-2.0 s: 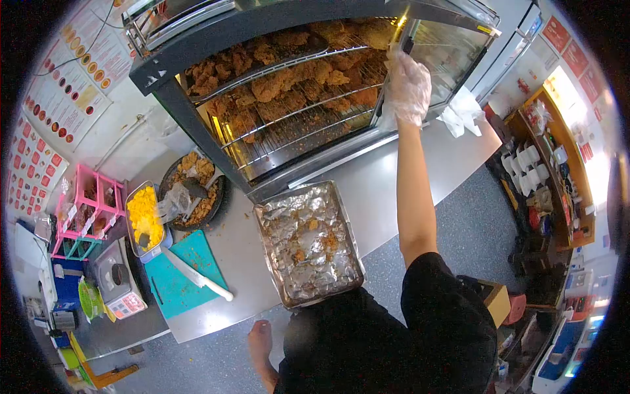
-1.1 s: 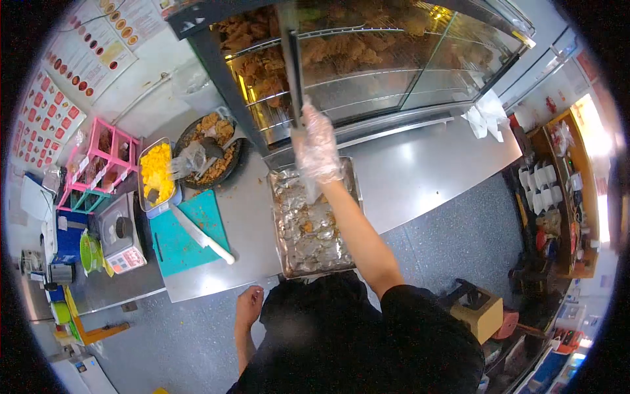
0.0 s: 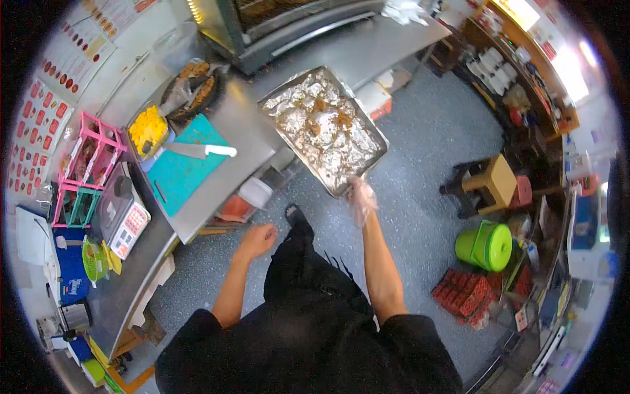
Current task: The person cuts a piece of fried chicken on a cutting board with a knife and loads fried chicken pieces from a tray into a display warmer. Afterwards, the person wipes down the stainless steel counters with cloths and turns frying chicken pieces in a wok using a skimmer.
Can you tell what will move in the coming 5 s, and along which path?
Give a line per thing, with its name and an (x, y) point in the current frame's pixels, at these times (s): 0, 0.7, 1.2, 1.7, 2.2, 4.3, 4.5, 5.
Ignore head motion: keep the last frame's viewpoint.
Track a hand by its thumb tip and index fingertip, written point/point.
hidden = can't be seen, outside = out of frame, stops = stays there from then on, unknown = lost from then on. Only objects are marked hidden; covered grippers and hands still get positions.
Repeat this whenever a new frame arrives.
foil-lined metal tray: (323, 129) (428, 224) (344, 251) (413, 331) (542, 257) (579, 204) stops
left hand: (277, 235)/(274, 232) (298, 246)/(297, 245) (310, 144)/(310, 143) (430, 215)/(428, 212) (426, 184)/(421, 184) (546, 228)/(545, 226) (543, 293)/(541, 290) (523, 356)/(520, 357)
right hand: (351, 179)/(348, 183) (413, 295)/(412, 290) (272, 238)/(279, 244) (383, 330)/(377, 324) (531, 269)/(530, 268) (553, 318)/(544, 321) (524, 336)/(519, 334) (506, 374)/(503, 374)

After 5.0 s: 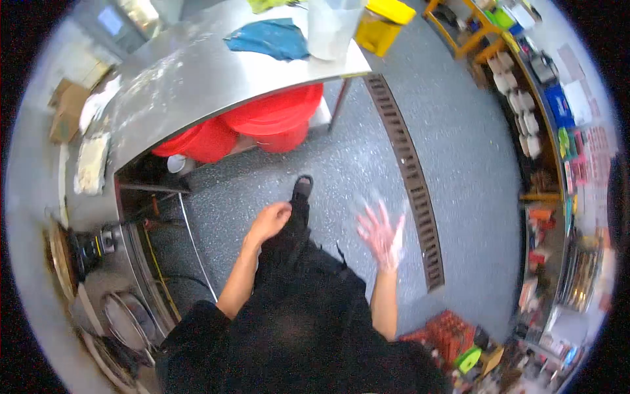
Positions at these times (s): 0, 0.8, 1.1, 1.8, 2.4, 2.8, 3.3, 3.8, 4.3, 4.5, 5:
left hand: (288, 214)/(288, 209) (450, 94)/(450, 91) (497, 93)/(496, 91) (539, 130)/(538, 130) (558, 198)/(557, 201) (548, 229)/(546, 232) (528, 313)/(525, 316) (476, 340)/(472, 340) (445, 357)/(445, 354) (400, 393)/(399, 390) outside/(387, 391)
right hand: (409, 215)/(380, 201) (488, 137)/(469, 119) (528, 141)/(515, 129) (518, 202)/(511, 207) (544, 230)/(538, 242) (541, 284)/(537, 295) (510, 231)/(505, 226) (443, 295)/(433, 299) (378, 344)/(365, 343) (367, 324)/(355, 319) outside

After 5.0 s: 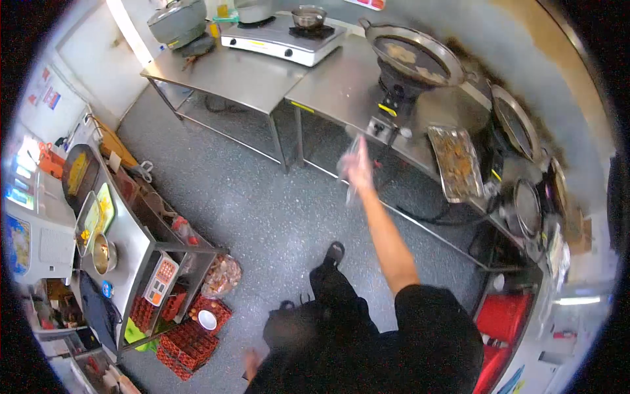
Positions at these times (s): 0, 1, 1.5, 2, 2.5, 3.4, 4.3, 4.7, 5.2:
foil-lined metal tray: (456, 163) (456, 163) (456, 163) (456, 163) (456, 163) (456, 163) (456, 163) (450, 155) (458, 145)
blue cleaning cloth: (512, 381) (512, 381) (512, 381) (512, 381) (511, 386) (514, 380) (467, 297) (452, 251) (443, 266)
left hand: (258, 335)/(259, 337) (314, 336)/(311, 331) (372, 337)/(368, 334) (496, 331)/(495, 330) (488, 331)/(487, 329) (419, 388)/(419, 386) (434, 287)/(428, 282) (441, 186)/(433, 185) (451, 140)/(447, 144)
right hand: (347, 162)/(362, 142) (400, 250)/(397, 244) (442, 385)/(439, 385) outside (509, 390)/(507, 393) (528, 383)/(529, 378) (492, 297)/(488, 295) (477, 253)/(471, 251) (463, 256)/(458, 256)

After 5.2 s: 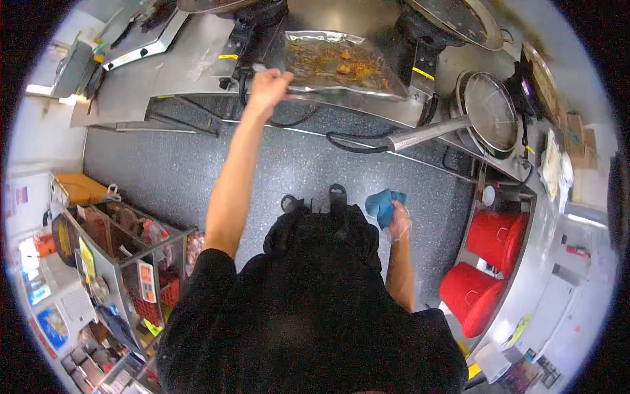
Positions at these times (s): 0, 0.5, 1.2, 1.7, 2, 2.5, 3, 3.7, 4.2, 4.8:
foil-lined metal tray: (340, 65) outside outside (298, 20) (292, 18) (293, 35) (307, 22) (210, 51) (138, 157) (128, 135)
blue cleaning cloth: (384, 206) (352, 174) (340, 138) hidden hidden hidden hidden (374, 23) (385, 88) (358, 76)
left hand: (291, 76)/(291, 82) (141, 3)/outside outside (203, 56)/(212, 54) (181, 60)/(191, 55) (157, 82)/(172, 69) (163, 56)/(175, 49) (119, 123)/(126, 116) (126, 220)/(123, 221) (127, 210)/(120, 206)
right hand: (394, 200)/(389, 199) (365, 180)/(361, 178) (365, 142)/(356, 134) (403, 15)/outside (368, 6)/outside (358, 50)/(336, 39) (390, 42)/(367, 27) outside/(363, 5) (348, 72)/(371, 78) (349, 83)/(359, 73)

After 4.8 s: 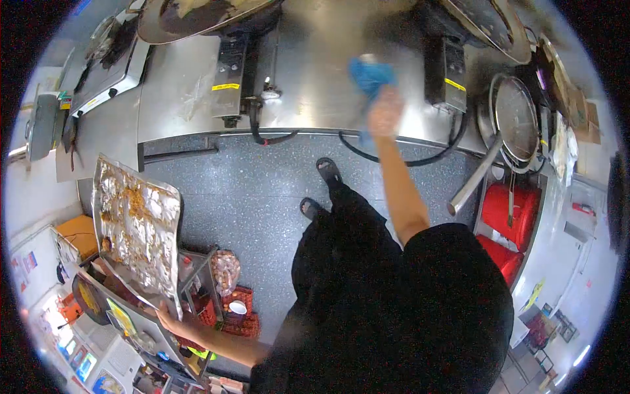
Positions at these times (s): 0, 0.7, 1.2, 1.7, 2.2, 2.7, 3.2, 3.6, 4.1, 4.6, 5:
foil-lined metal tray: (136, 229) (131, 236) (139, 234) (139, 229) (147, 239) (150, 242) (175, 221) (171, 243) (169, 241) (169, 234) (178, 219)
blue cleaning cloth: (371, 79) (328, 87) (364, 78) (341, 14) (364, 48) (346, 89) (403, 142) (370, 109) (406, 29) (341, 57) (350, 73)
left hand: (172, 305)/(161, 302) (169, 306)/(158, 302) (166, 310)/(165, 302) (166, 313)/(170, 305) (170, 311)/(171, 307) (166, 306)/(163, 301) (171, 285)/(167, 278) (181, 303)/(178, 294) (181, 305)/(179, 297) (183, 308)/(179, 298) (179, 295)/(182, 292)
right hand: (373, 100)/(383, 87) (337, 117)/(340, 95) (349, 101)/(355, 87) (323, 21)/(324, 9) (337, 68)/(342, 57) (343, 121)/(342, 101) (410, 138)/(411, 142) (339, 94)/(351, 96) (391, 19)/(409, 12) (359, 81)/(363, 69) (377, 127)/(383, 117)

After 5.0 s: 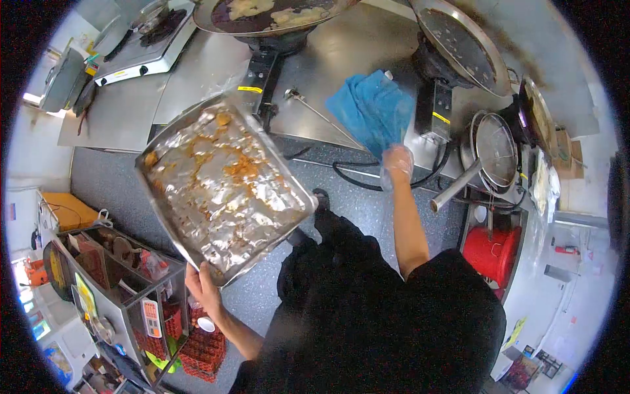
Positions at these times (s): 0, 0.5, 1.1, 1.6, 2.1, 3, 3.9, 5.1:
foil-lined metal tray: (224, 187) (351, 129) (389, 112) (389, 112) hidden hidden hidden hidden
blue cleaning cloth: (372, 110) (348, 107) (348, 107) (348, 107) hidden hidden hidden hidden
left hand: (204, 262)/(207, 259) (311, 170)/(311, 165) (315, 168)/(309, 171) (256, 316)/(251, 310) (230, 360)/(226, 356) (280, 364)/(281, 361) outside outside
right hand: (388, 153)/(392, 146) (406, 171)/(409, 165) (371, 192)/(372, 191) (217, 222)/(203, 230) (258, 270)/(258, 263) (192, 366)/(191, 364) outside outside

